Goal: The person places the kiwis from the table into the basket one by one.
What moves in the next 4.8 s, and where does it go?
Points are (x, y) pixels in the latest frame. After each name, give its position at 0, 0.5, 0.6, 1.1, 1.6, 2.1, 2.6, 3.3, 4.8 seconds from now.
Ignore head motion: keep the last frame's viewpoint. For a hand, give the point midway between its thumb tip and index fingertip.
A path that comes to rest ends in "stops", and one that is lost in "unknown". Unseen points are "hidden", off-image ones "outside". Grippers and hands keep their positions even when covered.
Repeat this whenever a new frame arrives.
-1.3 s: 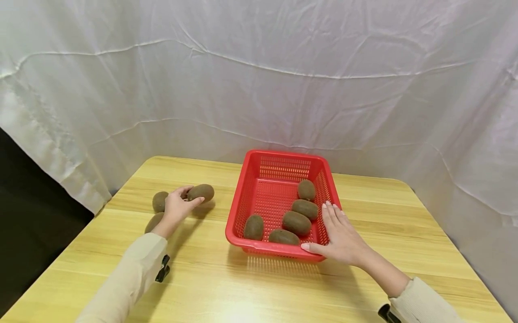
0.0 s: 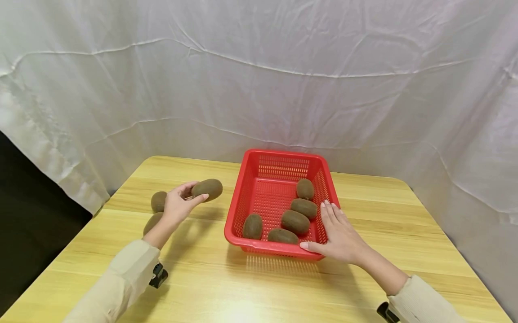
brown kiwi: (207, 190) (215, 188) (216, 188) (226, 188) (237, 188) (247, 190) (254, 191) (264, 197) (269, 210)
left hand: (204, 189) (212, 187) (214, 187) (224, 187) (234, 186) (245, 189) (254, 191) (265, 197) (270, 207)

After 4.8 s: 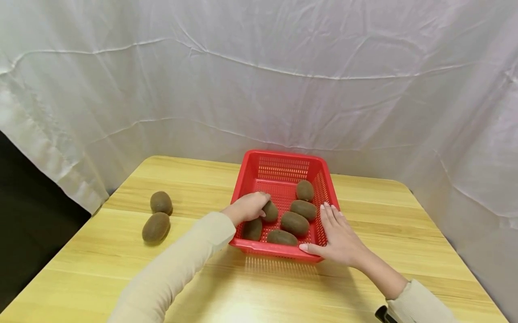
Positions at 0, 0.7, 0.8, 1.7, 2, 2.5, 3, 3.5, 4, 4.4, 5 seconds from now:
left hand: (269, 209) (257, 193) (254, 192) (238, 196) (233, 198) (224, 205) (215, 208) (208, 213) (202, 216) (197, 218) (179, 223)

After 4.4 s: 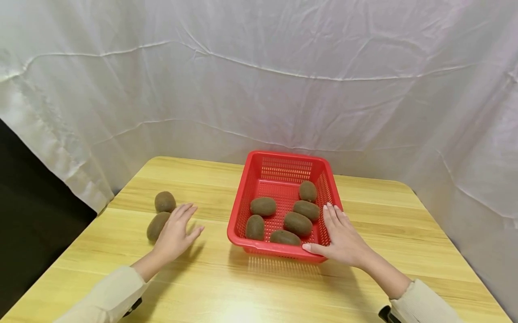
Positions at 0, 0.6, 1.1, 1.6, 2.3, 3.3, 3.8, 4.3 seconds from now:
brown kiwi: (158, 227) (158, 227) (158, 227) (164, 227) (162, 226) (163, 226) (167, 225) (181, 220)
left hand: (201, 218) (183, 222) (172, 225) (167, 227) (162, 231) (162, 230) (167, 228) (179, 223)

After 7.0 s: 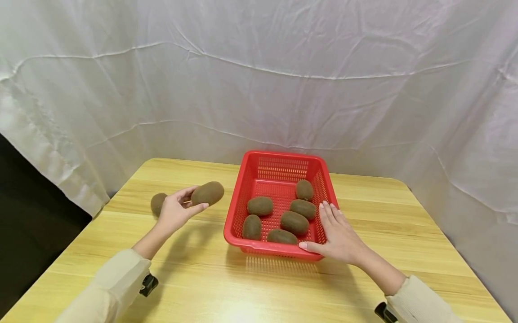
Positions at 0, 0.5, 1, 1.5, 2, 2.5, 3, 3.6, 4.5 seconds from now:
brown kiwi: (207, 195) (221, 191) (234, 190) (245, 188) (258, 192) (270, 206) (271, 218) stops
left hand: (204, 195) (218, 192) (232, 191) (244, 189) (258, 194) (271, 207) (271, 221) (270, 209) (240, 195)

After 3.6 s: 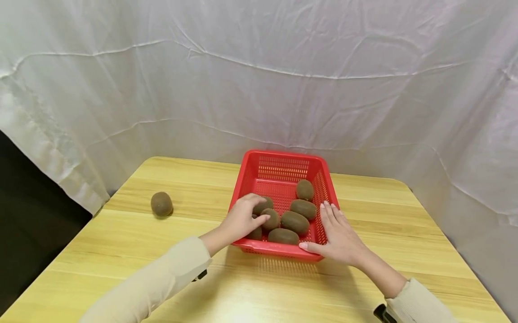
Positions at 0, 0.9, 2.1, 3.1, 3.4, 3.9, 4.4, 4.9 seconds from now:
left hand: (270, 209) (240, 195) (196, 194) (171, 193) (168, 195) (164, 201) (165, 205) (165, 207)

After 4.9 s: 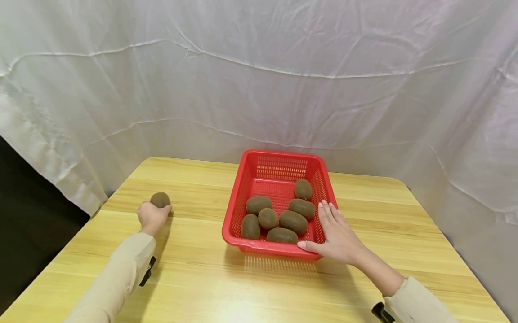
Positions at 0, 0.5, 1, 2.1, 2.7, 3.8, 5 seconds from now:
brown kiwi: (160, 201) (163, 197) (166, 194) (174, 193) (190, 195) (210, 189) (239, 180)
left hand: (163, 207) (165, 202) (168, 196) (175, 194) (191, 195) (210, 190) (239, 180)

